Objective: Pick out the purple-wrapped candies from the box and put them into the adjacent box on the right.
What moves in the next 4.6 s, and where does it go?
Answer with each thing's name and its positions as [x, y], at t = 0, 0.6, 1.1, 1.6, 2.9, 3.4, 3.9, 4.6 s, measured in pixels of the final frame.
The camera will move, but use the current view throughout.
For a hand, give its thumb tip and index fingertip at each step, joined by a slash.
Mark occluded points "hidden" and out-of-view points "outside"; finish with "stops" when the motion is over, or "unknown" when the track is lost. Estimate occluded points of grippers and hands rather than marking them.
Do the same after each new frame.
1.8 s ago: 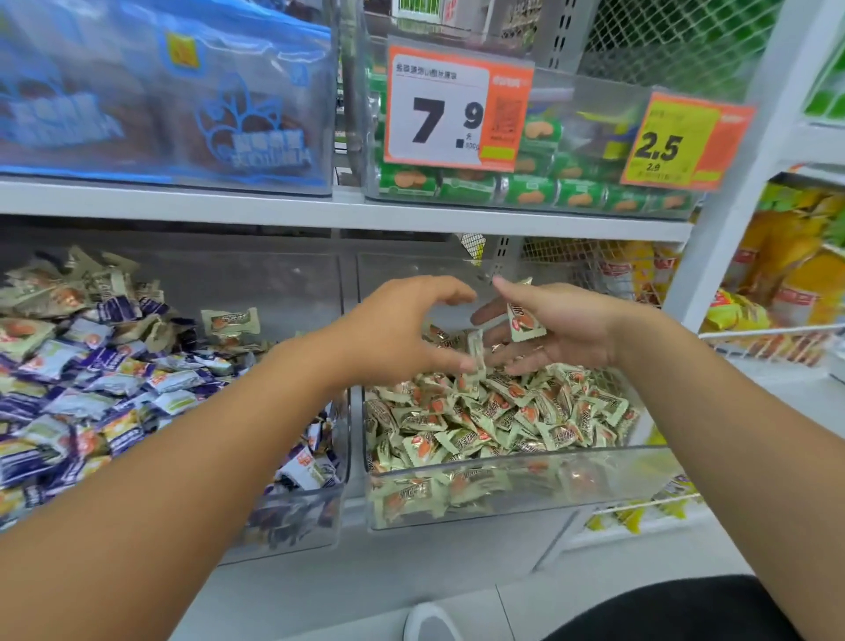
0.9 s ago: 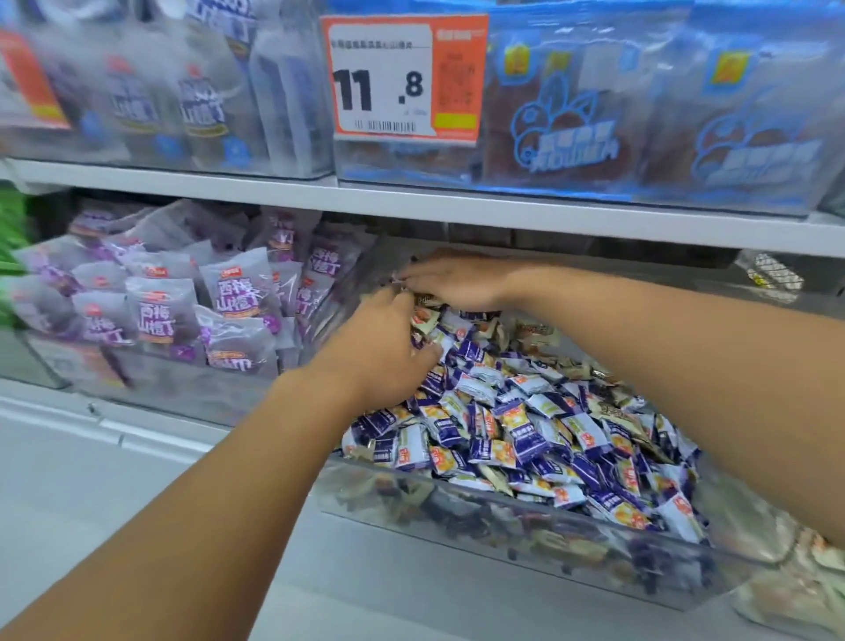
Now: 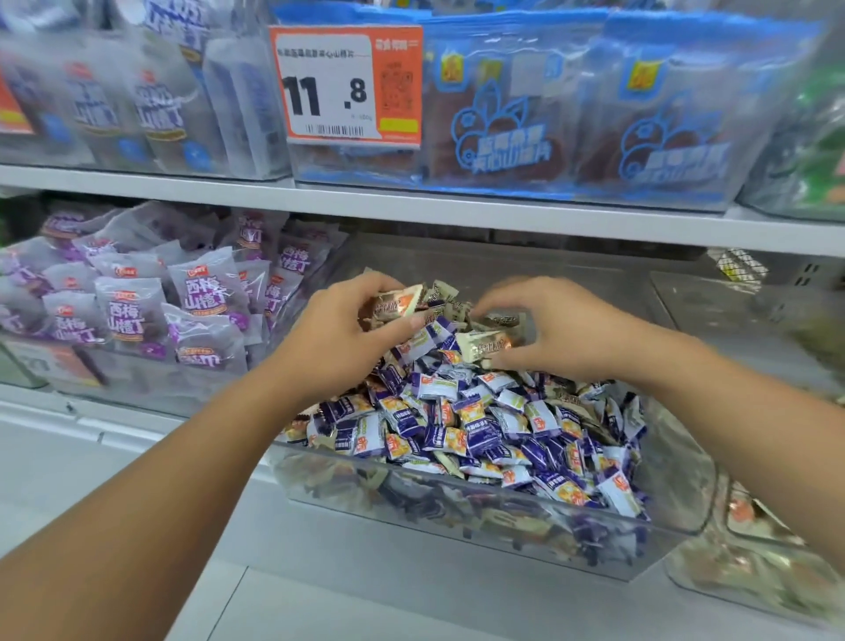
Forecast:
handful of beige-wrapped candies: [393, 305] [393, 288] [377, 322] [353, 265] [416, 297] [395, 281] [395, 304] [626, 314]
handful of beige-wrapped candies: [483, 345] [530, 318] [482, 345] [504, 290] [507, 331] [500, 310] [474, 312] [804, 360]
left hand: [422, 321]/[411, 305] [416, 288]/[400, 304] [405, 347]/[380, 347] [369, 268]/[363, 286] [429, 287]/[419, 315] [423, 300]/[412, 309] [404, 320]/[407, 307] [670, 355]/[659, 325]
right hand: [488, 360]/[466, 313] [513, 296]/[500, 305] [464, 367]/[501, 358] [484, 296]/[506, 311] [508, 341]/[520, 353] [486, 334]/[499, 307] [461, 339]/[463, 324] [779, 364]/[805, 375]

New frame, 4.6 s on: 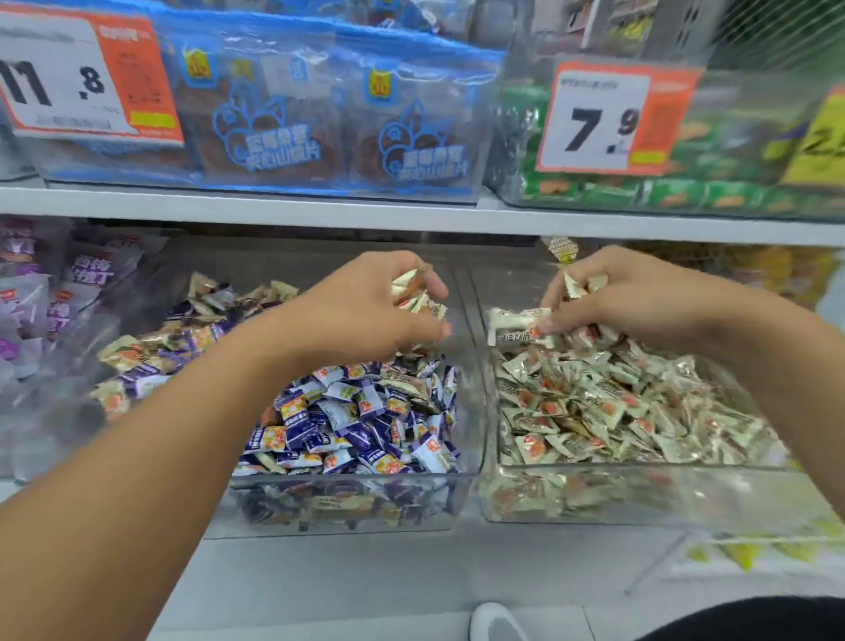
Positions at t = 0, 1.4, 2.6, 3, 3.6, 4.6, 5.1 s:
handful of beige-wrapped candies: hidden hidden [378, 323] [363, 311] [343, 294] [402, 330] hidden
handful of beige-wrapped candies: hidden hidden hidden [297, 301] [276, 291] hidden hidden
left hand: [452, 328]/[444, 303] [518, 330]/[519, 338] [353, 334]/[336, 333] [313, 313]/[301, 304] [297, 284]/[302, 284] [264, 276]/[263, 278] [305, 294]/[268, 298]
right hand: [533, 325]/[551, 331] [633, 369]/[600, 367] [369, 327]/[374, 307] [384, 329]/[383, 305] [332, 320]/[349, 323] [390, 324]/[377, 323] [380, 311]/[395, 320]

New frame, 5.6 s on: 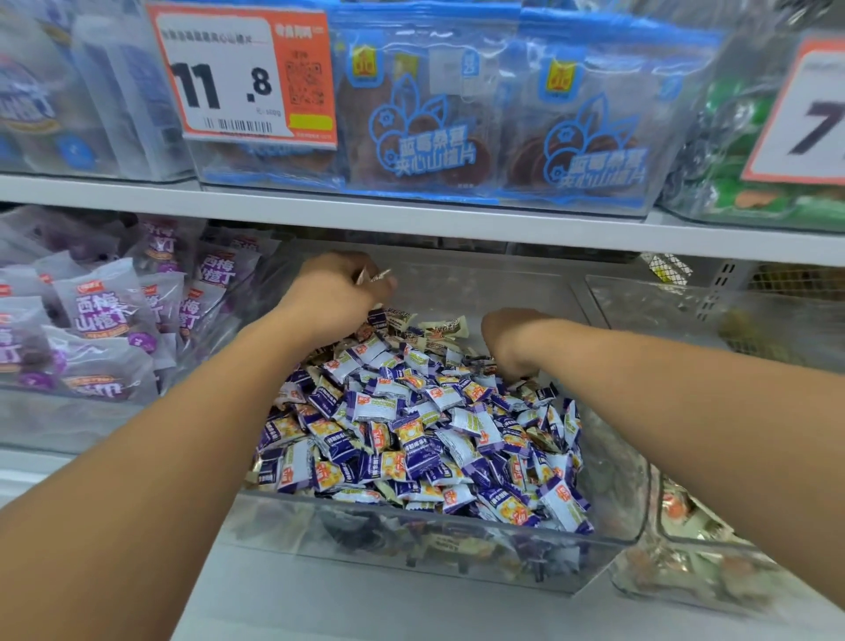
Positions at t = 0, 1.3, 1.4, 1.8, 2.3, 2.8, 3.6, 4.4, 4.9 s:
handful of beige-wrapped candies: hidden [517, 350] [594, 344] [785, 388] [820, 398] hidden hidden hidden hidden
handful of beige-wrapped candies: [372, 278] [433, 305] [506, 309] [790, 305] hidden hidden hidden hidden hidden
handful of beige-wrapped candies: hidden hidden hidden hidden hidden hidden hidden [395, 349] [424, 335]
left hand: [395, 272]/[377, 293] [475, 309]/[450, 339] [554, 313]/[523, 340] outside/[817, 320] [795, 412]/[789, 317] [579, 315]/[585, 309] [301, 339]/[291, 338] [382, 366]/[377, 332] [355, 345]/[362, 332]
right hand: [517, 359]/[512, 358] [516, 374]/[540, 375] [576, 383]/[603, 383] [765, 402]/[776, 405] [778, 357]/[767, 378] [683, 333]/[658, 341] [298, 295]/[308, 325] [416, 360]/[357, 343] [412, 353]/[395, 321]

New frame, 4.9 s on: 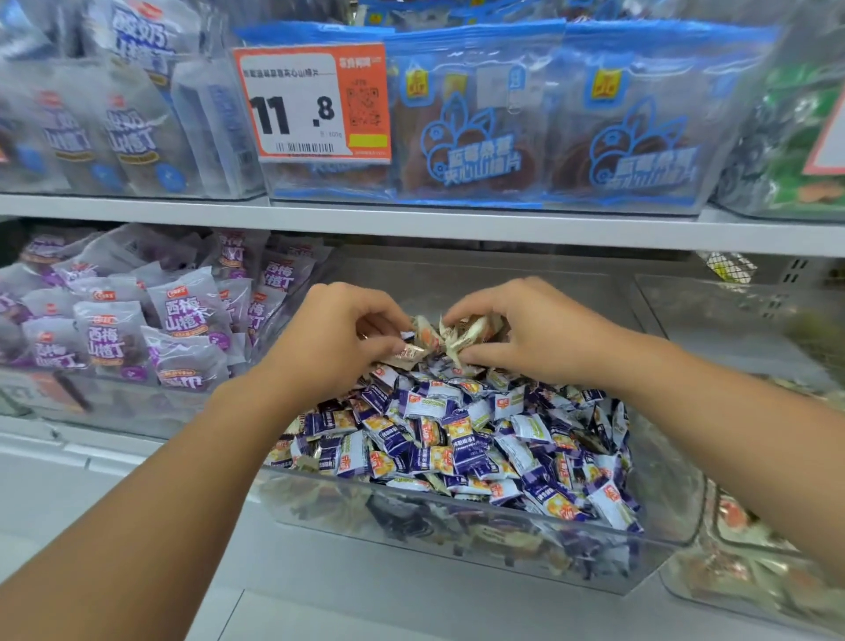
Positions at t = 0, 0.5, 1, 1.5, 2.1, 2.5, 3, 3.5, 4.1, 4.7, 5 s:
handful of beige-wrapped candies: [469, 336] [490, 292] [484, 321] [494, 305] [464, 310] [481, 294] [479, 279] [445, 305] [612, 346] outside outside
handful of beige-wrapped candies: [404, 354] [400, 352] [411, 327] [399, 320] [371, 318] [383, 315] [361, 306] [369, 307] [481, 296] [779, 330] hidden
left hand: [403, 344]/[410, 332] [417, 360]/[410, 342] [443, 346]/[418, 343] [411, 322]/[398, 337] [404, 334]/[376, 328] [409, 329]/[371, 302] [382, 314]/[374, 297] [362, 311]/[381, 302] [488, 295]/[504, 292] [827, 339]/outside [825, 361]/[817, 313]
right hand: [458, 352]/[440, 322] [459, 307]/[476, 306] [464, 349]/[465, 340] [468, 319]/[481, 315] [452, 335]/[461, 319] [465, 285]/[481, 292] [473, 309]/[468, 291] [470, 303]/[456, 300] [600, 337]/[603, 336] outside outside

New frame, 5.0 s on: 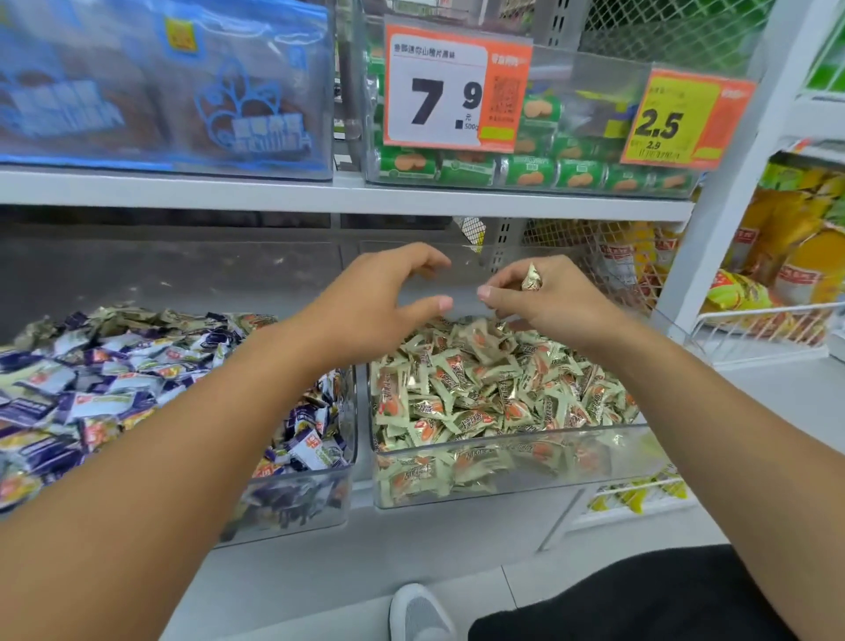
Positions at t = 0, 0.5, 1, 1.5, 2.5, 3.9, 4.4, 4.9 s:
handful of beige-wrapped candies: hidden hidden [270, 336] [307, 303] [274, 299] [207, 299] [299, 332] [480, 331]
handful of beige-wrapped candies: hidden hidden hidden [153, 327] [126, 277] [57, 289] [199, 331] [437, 320]
left hand: [449, 298]/[451, 261] [155, 331]/[151, 313] [119, 350]/[144, 321] [149, 333]/[163, 325] [105, 237]/[113, 256] [40, 264]/[64, 264] [214, 313]/[229, 314] [440, 283]/[444, 284]
right hand: [480, 292]/[486, 298] [232, 322]/[207, 303] [275, 317]/[258, 326] [268, 311]/[254, 291] [218, 290]/[244, 292] [167, 293]/[171, 301] [229, 323]/[248, 328] [463, 304]/[472, 314]

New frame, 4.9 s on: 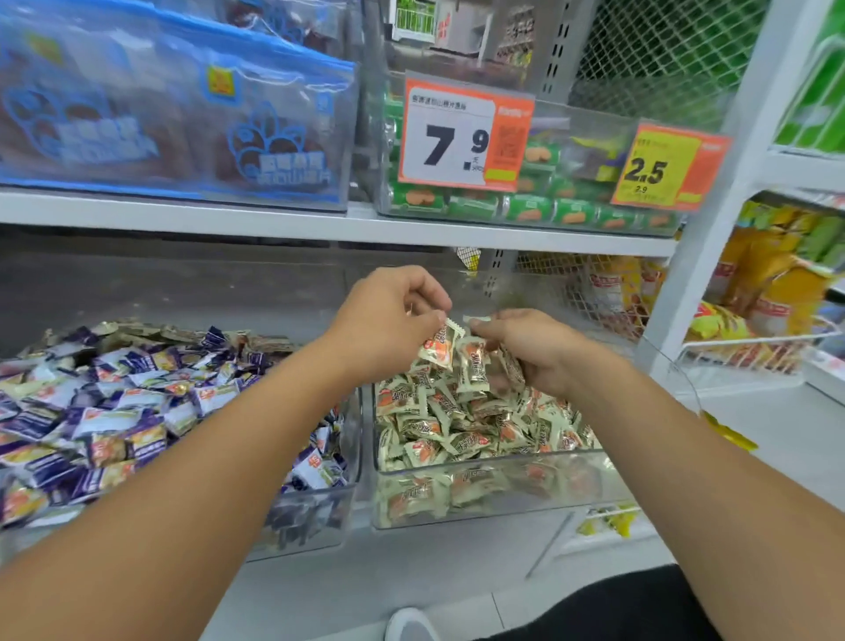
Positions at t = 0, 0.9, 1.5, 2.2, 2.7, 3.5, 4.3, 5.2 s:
handful of beige-wrapped candies: hidden hidden hidden [152, 385] [153, 395] [170, 404] [187, 359] [158, 333]
left hand: [444, 308]/[447, 310] [301, 305]/[299, 312] outside outside/[5, 412] [30, 437]/[10, 435] [60, 480]/outside [70, 445]/[7, 463] [30, 400]/outside
right hand: [463, 328]/[471, 338] [371, 307]/[372, 308] outside [167, 382]/[163, 377] [132, 428]/[127, 408] [156, 427]/[166, 386] [147, 360]/[176, 354] [156, 345]/[131, 340]

